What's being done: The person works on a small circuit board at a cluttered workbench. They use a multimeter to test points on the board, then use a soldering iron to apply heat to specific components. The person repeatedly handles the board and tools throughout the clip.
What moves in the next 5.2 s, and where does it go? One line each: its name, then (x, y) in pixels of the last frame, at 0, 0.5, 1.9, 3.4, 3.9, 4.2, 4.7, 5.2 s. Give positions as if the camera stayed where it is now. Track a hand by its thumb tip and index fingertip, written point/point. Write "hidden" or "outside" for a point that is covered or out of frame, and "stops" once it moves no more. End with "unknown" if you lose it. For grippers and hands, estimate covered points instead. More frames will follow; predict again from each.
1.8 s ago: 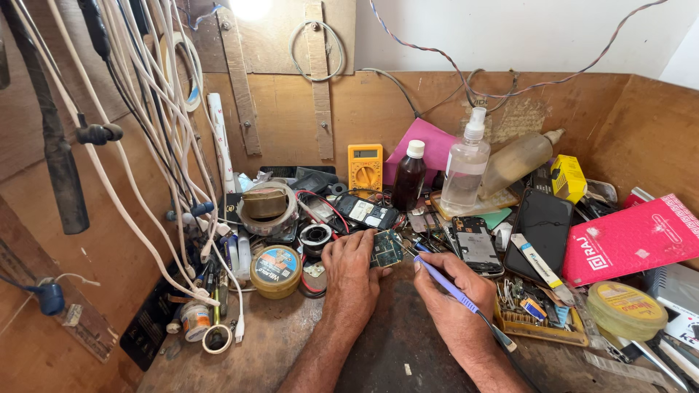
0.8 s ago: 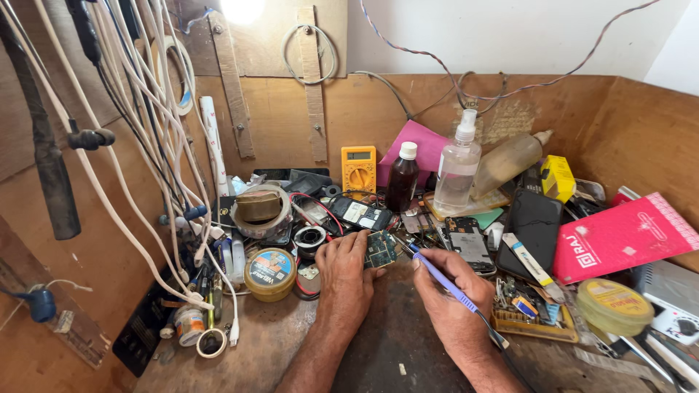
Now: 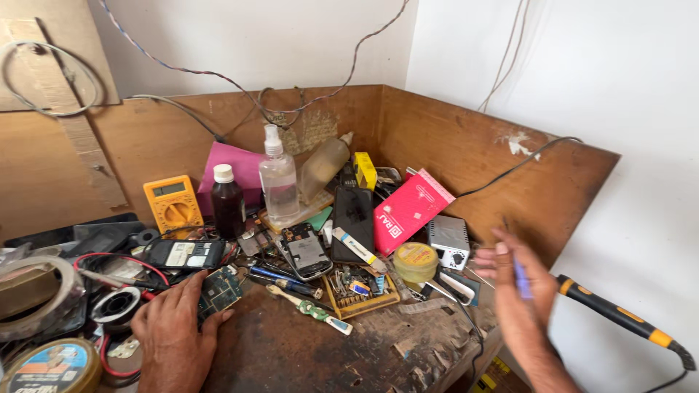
purple soldering iron: (521, 277) (467, 251) (470, 256) (285, 287) (277, 298) (276, 298) (270, 310) (269, 313)
left hand: (226, 313)/(198, 270) (226, 314)/(197, 271) (226, 313)/(196, 272) (213, 314)/(181, 275) stops
right hand: (495, 247)/(489, 233) (452, 259)/(461, 250) (453, 255)/(462, 252) (252, 287)/(255, 272) (244, 296)/(249, 284) (245, 296)/(246, 285) (238, 304)/(243, 292) (240, 306)/(242, 293)

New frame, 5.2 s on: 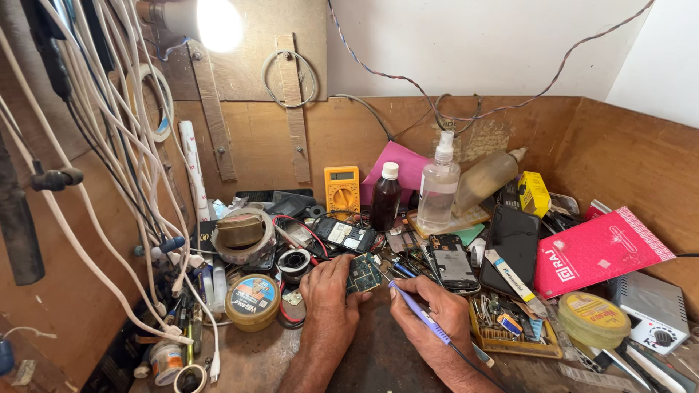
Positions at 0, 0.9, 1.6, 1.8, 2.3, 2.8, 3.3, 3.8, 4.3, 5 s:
small green circuit board: (364, 273) (362, 272) (362, 273) (362, 273) (361, 272) (362, 272) (361, 272) (361, 272) (361, 271) (371, 299)
purple soldering iron: (418, 311) (421, 307) (423, 306) (426, 305) (423, 303) (427, 300) (427, 301) (425, 302) (432, 299) (439, 290)
left hand: (364, 294)/(347, 254) (364, 293)/(346, 254) (364, 293)/(347, 254) (364, 294)/(346, 255) (363, 295)/(347, 254) (364, 293)/(346, 254) (365, 293)/(346, 254) (364, 293)/(347, 254) (364, 292)/(345, 252) (383, 328)/(365, 281)
right hand: (393, 294)/(397, 283) (395, 291)/(396, 280) (396, 291)/(398, 280) (399, 291)/(401, 279) (397, 290)/(399, 285) (399, 286)/(401, 277) (399, 285)/(400, 276) (397, 287)/(399, 281) (405, 283)/(408, 275) (414, 274)/(416, 265)

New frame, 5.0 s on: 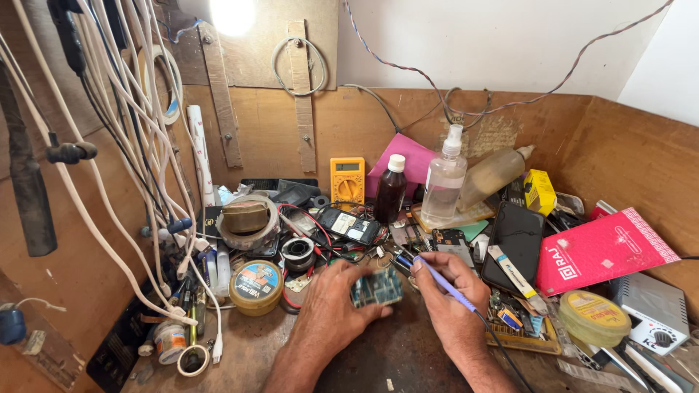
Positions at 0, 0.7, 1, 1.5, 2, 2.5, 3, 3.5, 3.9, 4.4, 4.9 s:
small green circuit board: (376, 289) (379, 303) stops
purple soldering iron: (443, 283) (418, 289) (415, 290) (412, 290) (411, 290) (525, 270) (542, 269) (446, 279) (443, 281) (452, 276) (469, 274)
left hand: (386, 318)/(369, 272) (386, 300)/(365, 283) (379, 295)/(365, 289) (378, 296)/(364, 286) (365, 265)/(356, 267) (363, 261)/(357, 256) (364, 267)/(361, 261) (361, 273)/(362, 261) (366, 258)/(360, 249) (361, 273)/(358, 258) (363, 282)/(363, 270)
right hand: (418, 266)/(421, 257) (397, 282)/(399, 270) (392, 283)/(394, 270) (392, 285)/(393, 271) (390, 284)/(393, 270) (503, 237)/(501, 230) (533, 239)/(529, 228) (427, 261)/(431, 241) (425, 262)/(429, 243) (438, 256)/(447, 241) (455, 253)/(470, 241)

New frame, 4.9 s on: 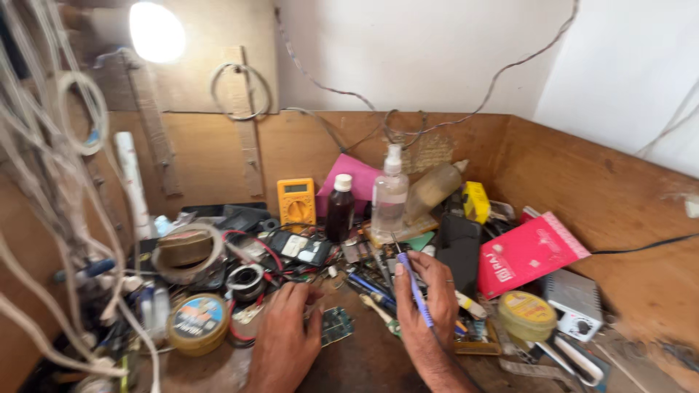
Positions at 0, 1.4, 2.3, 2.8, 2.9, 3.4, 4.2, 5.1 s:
small green circuit board: (334, 325) (334, 325) (334, 325) (334, 325) (334, 325) (334, 325) (322, 315) (317, 304)
purple soldering iron: (415, 288) (363, 308) (363, 309) (362, 310) (363, 310) (401, 296) (421, 288) (419, 286)
left hand: (315, 306)/(315, 294) (309, 312)/(311, 294) (307, 314)/(311, 295) (307, 316)/(311, 295) (308, 316)/(312, 296) (324, 315)/(312, 293) (339, 336)/(310, 289) (329, 322)/(305, 288)
right hand: (401, 269)/(414, 256) (340, 305)/(342, 293) (341, 305)/(342, 293) (339, 306)/(341, 294) (340, 305)/(341, 292) (374, 281)/(370, 278) (400, 272)/(387, 269) (390, 273)/(386, 270)

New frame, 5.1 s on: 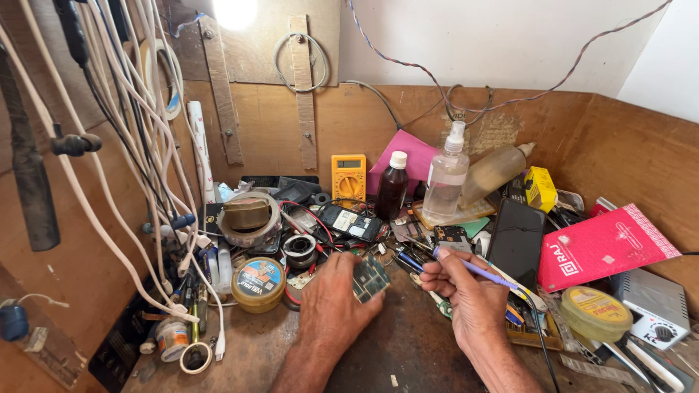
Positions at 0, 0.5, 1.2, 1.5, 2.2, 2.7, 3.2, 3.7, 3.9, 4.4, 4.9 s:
small green circuit board: (369, 277) (362, 268) stops
purple soldering iron: (476, 270) (467, 272) (441, 284) (439, 285) (432, 286) (429, 287) (425, 292) stops
left hand: (380, 297)/(358, 260) (370, 285)/(349, 244) stops
right hand: (445, 254)/(440, 251) (440, 254)/(435, 259) (412, 273)/(409, 262) (410, 275)/(409, 263) (406, 278)/(403, 265) (400, 278)/(399, 265) (398, 281)/(399, 266) stops

